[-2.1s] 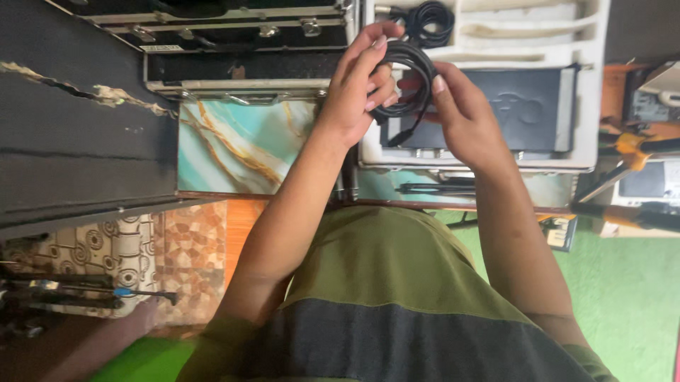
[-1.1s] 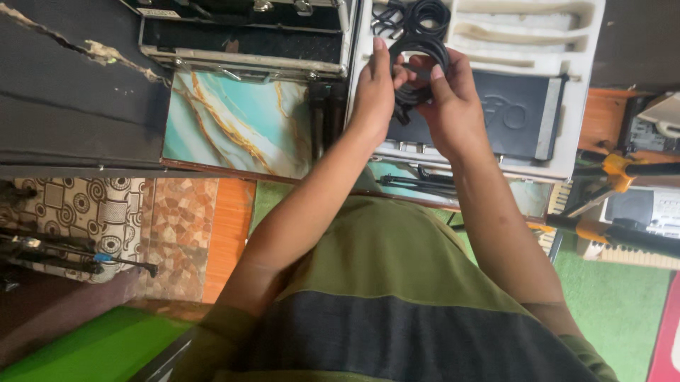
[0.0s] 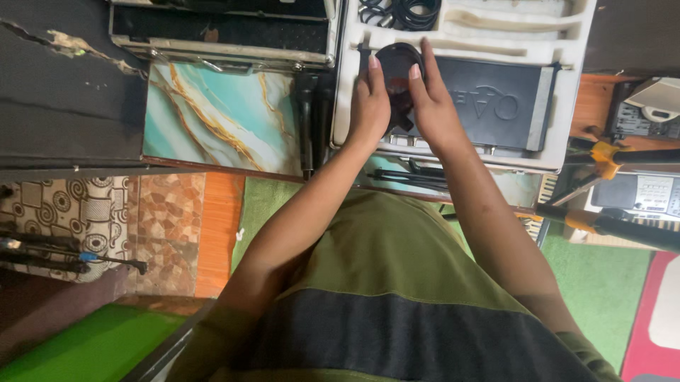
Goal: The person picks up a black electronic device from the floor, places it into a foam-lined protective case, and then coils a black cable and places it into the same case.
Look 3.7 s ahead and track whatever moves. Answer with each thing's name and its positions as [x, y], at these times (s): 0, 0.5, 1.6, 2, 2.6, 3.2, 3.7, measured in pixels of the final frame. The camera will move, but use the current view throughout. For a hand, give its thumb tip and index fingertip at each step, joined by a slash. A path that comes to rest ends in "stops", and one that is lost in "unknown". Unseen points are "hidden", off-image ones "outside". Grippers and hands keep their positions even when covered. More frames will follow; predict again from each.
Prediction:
coiled black cable: [398, 76] [394, 65] [404, 14] outside outside outside outside
left hand: [373, 59]/[384, 66] [370, 59]/[381, 72] [399, 22]/[395, 55] [389, 6]/outside [397, 11]/outside [407, 6]/outside [409, 6]/outside
right hand: [408, 74]/[420, 42] [402, 103]/[416, 76] [419, 9]/[425, 3] [412, 0]/outside [405, 4]/outside [435, 9]/outside [421, 17]/outside

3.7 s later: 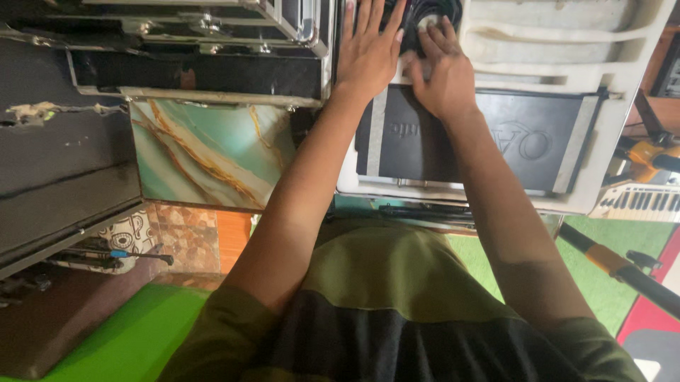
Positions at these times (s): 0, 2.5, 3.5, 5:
coiled black cable: [419, 21] [414, 35] [417, 31] [426, 35]
right hand: [414, 57]/[421, 32] [440, 56]/[438, 54] [455, 10]/[450, 5] [448, 19]/[449, 19]

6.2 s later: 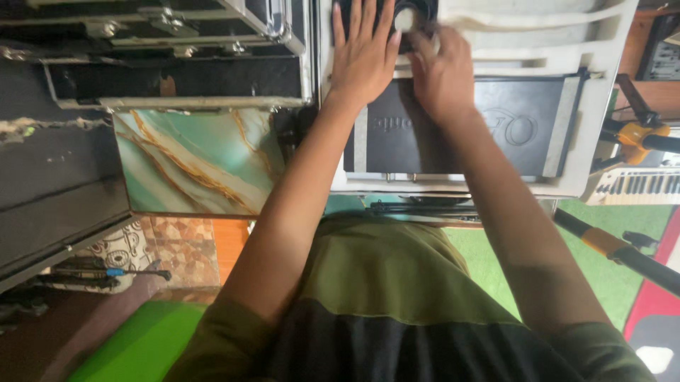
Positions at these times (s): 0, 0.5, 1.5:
coiled black cable: [404, 21] [392, 17] [388, 14]
right hand: [416, 60]/[412, 35] [392, 78]/[409, 33] [407, 22]/outside

